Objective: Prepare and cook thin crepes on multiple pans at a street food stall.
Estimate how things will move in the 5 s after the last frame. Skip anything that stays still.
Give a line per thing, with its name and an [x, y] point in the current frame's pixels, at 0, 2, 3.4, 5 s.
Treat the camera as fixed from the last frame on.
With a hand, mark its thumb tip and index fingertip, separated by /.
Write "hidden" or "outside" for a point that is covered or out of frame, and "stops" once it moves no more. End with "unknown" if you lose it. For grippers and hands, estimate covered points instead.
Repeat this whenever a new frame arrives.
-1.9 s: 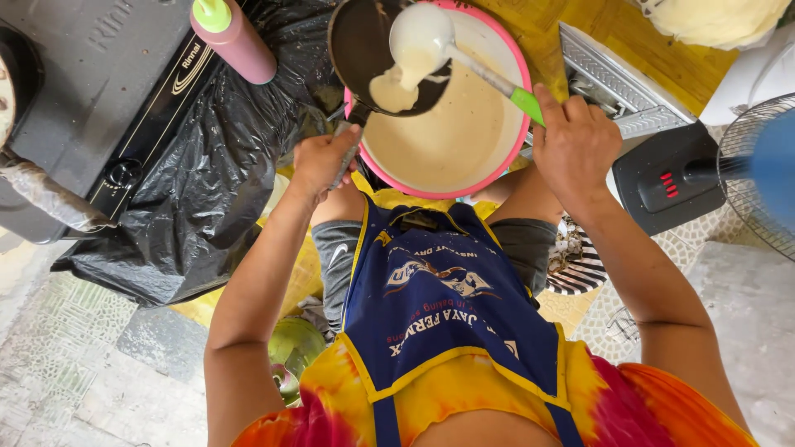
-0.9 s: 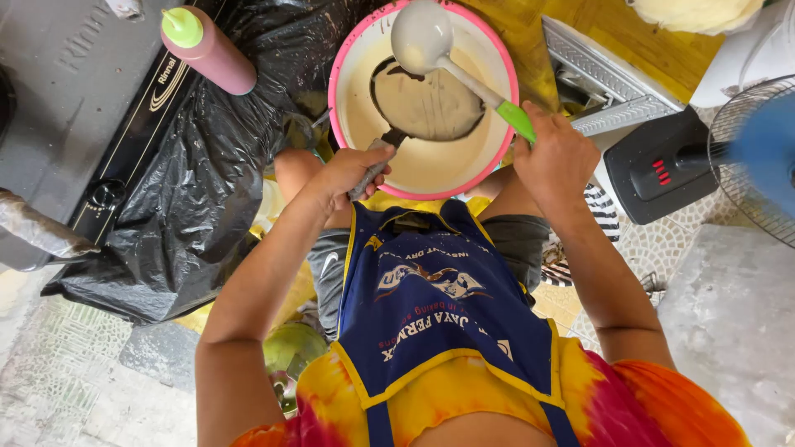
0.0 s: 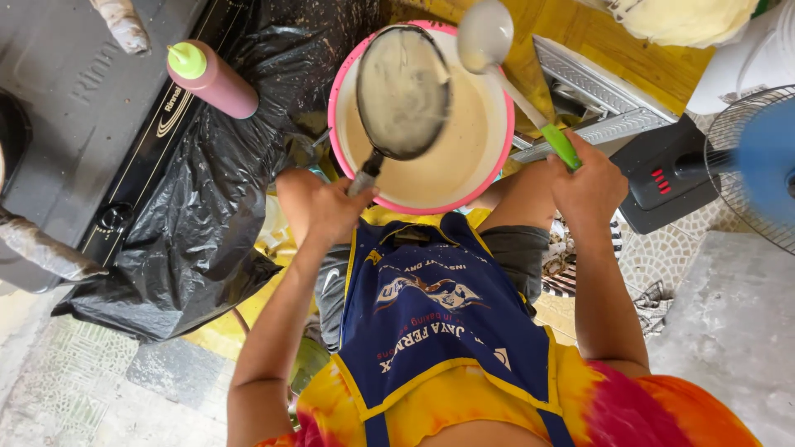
black frying pan with wrapped handle: [402, 92] outside [149, 43] [149, 43]
black frying pan with wrapped handle: [122, 25] hidden outside outside
ladle with green handle: [515, 93] [493, 194] stops
left hand: [375, 190]/[360, 193] [158, 19]/[180, 51] [321, 195]/[339, 236] outside

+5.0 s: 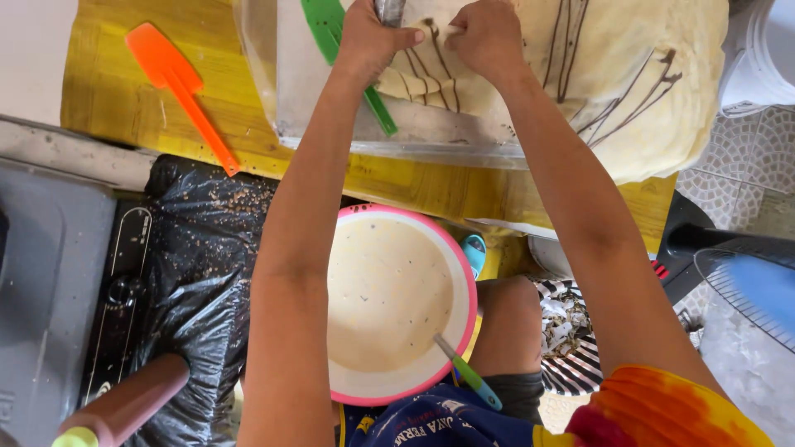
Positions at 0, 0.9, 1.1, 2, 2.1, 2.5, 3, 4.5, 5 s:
black frying pan with wrapped handle: [390, 10] outside outside outside outside outside [361, 394] [325, 283] [615, 428]
chocolate squeeze bottle with green cap: [124, 404] [124, 404] [124, 404] [130, 376] [119, 361] [285, 403] [449, 445] [150, 322] [150, 322]
green plastic spatula: [342, 52] [342, 52] [342, 52] [342, 52] [342, 52] hidden hidden hidden [692, 427]
thin crepe with chocolate stripes: [435, 62] [561, 52] [602, 49] hidden hidden hidden hidden hidden hidden

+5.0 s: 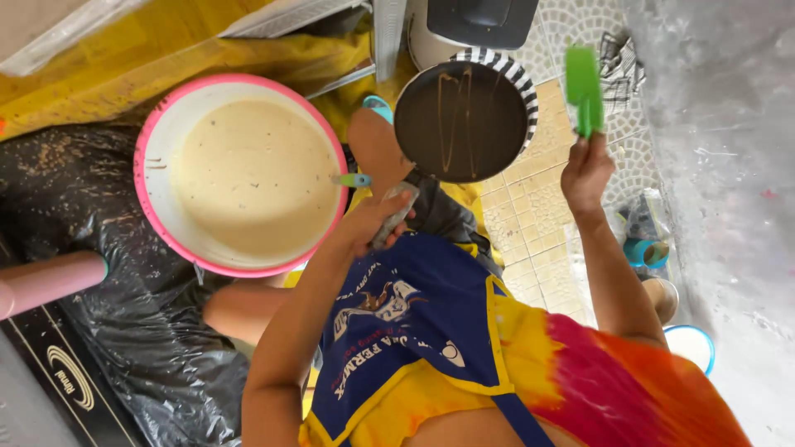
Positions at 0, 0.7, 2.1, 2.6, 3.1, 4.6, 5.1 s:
black frying pan with wrapped handle: [461, 122] [148, 265] [178, 230] [163, 242] [157, 212] [211, 207] [218, 203]
ladle with green handle: [348, 180] [348, 180] [227, 201] [145, 211] [197, 244] [247, 156] [228, 181]
green plastic spatula: [585, 99] [152, 25] hidden hidden hidden hidden hidden
left hand: [408, 192]/[409, 214] [261, 342]/[254, 330] [219, 292]/[240, 301] [225, 304]/[255, 290] [235, 277]/[258, 271] [271, 299]/[283, 297] [272, 301]/[288, 296]
right hand: [581, 139]/[579, 138] [170, 44]/[138, 27] [314, 166]/[276, 154] [249, 182]/[197, 185] [282, 223]/[246, 224] [349, 182]/[310, 172] [312, 188]/[271, 181]

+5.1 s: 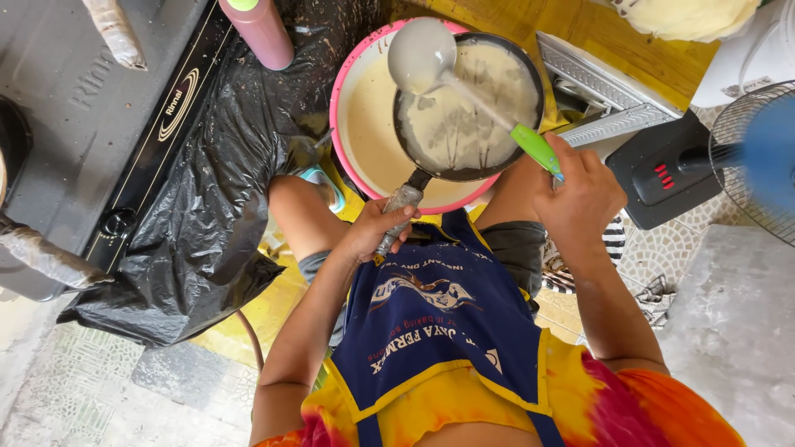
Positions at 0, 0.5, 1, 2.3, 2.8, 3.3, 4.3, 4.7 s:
black frying pan with wrapped handle: [468, 107] [424, 123] [410, 108] outside hidden hidden [68, 282] [68, 282]
black frying pan with wrapped handle: [43, 255] [43, 255] [43, 255] [406, 2] outside outside [91, 196] [279, 139]
ladle with green handle: [478, 102] [484, 167] [479, 198] [495, 206] stops
chocolate squeeze bottle with green cap: [260, 30] [260, 30] [260, 30] [260, 30] [260, 30] [260, 30] [260, 30] [359, 58]
left hand: [412, 206]/[414, 214] [363, 202]/[344, 199] [373, 203]/[362, 192] [39, 257]/[39, 236] [198, 276]/[234, 283] [243, 248]/[265, 261] [258, 283]/[252, 282] [313, 247]/[315, 265]
right hand: [554, 166]/[552, 135] [526, 197]/[524, 186] [469, 217]/[468, 193] [513, 144]/[464, 122] [683, 33]/outside [703, 26]/outside [295, 109]/[327, 89] [333, 46]/[339, 16]

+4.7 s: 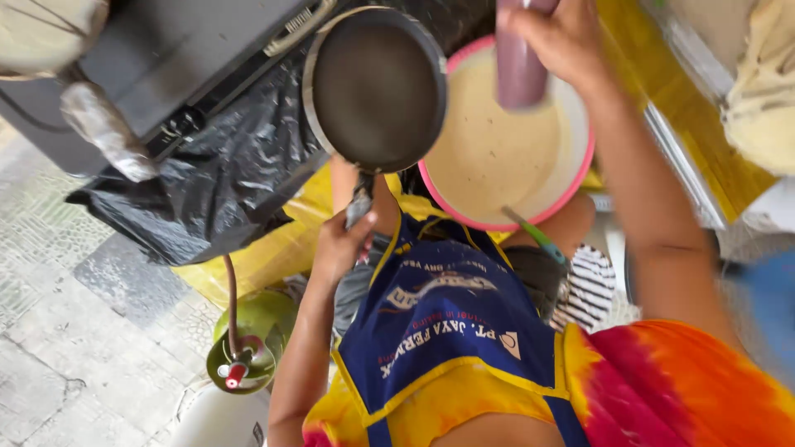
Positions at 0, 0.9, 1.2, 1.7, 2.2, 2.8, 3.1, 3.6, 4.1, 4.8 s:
black frying pan with wrapped handle: [375, 89] [475, 89] [252, 37] [472, 73] [517, 114] [494, 127] [511, 123] [521, 114] [508, 100] [547, 153]
ladle with green handle: [534, 233] [534, 233] [534, 233] [534, 233] [534, 233] [563, 201] [610, 202] [578, 157] [603, 120] [587, 155]
chocolate squeeze bottle with green cap: [523, 52] [598, 151] [439, 3] [417, 1] stops
left hand: [376, 213]/[369, 230] [430, 209]/[420, 222] [333, 217]/[330, 238] [423, 230]/[408, 247] [453, 219]/[438, 238] [430, 204]/[403, 211] [437, 192]/[407, 192] [463, 167]/[449, 185] [451, 185]/[453, 205] [493, 196]/[473, 212]
right hand: [504, 28]/outside [568, 144]/[582, 113] [418, 26]/outside [671, 81]/[674, 89] [610, 283]/[613, 283] [586, 221]/[579, 223] [666, 245]/[660, 222] [639, 234]/[644, 208] [656, 207]/[668, 180] [622, 232]/[639, 214]

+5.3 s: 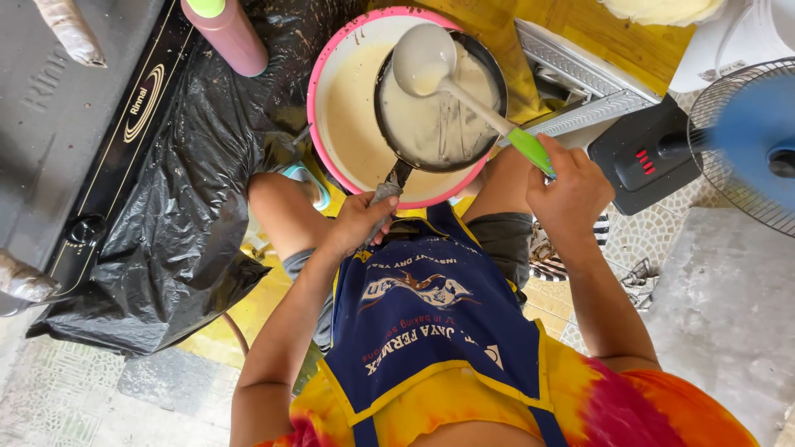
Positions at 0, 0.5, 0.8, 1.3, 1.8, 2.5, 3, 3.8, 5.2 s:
black frying pan with wrapped handle: [71, 30] [71, 30] [71, 30] [71, 30] outside outside outside outside [381, 127]
black frying pan with wrapped handle: [441, 101] [415, 103] [404, 118] [391, 107] [373, 77] outside outside outside hidden
ladle with green handle: [475, 106] [478, 153] [463, 171] [456, 183] [465, 187] [476, 192] stops
chocolate squeeze bottle with green cap: [227, 35] [227, 35] [227, 35] [227, 35] [227, 35] [227, 35] [227, 35] [227, 35] [438, 110]
left hand: [396, 197]/[393, 210] [344, 186]/[329, 196] [348, 190]/[333, 193] [346, 189]/[340, 193] [358, 191]/[346, 202] outside [47, 30]/[127, 42] [384, 142]/[392, 148] [371, 219]/[364, 237]
right hand: [540, 163]/[542, 135] [514, 179]/[522, 170] [492, 187]/[486, 179] [439, 200]/[442, 178] [39, 0]/[70, 22] outside [641, 41]/[666, 13] outside [422, 139]/[434, 78]

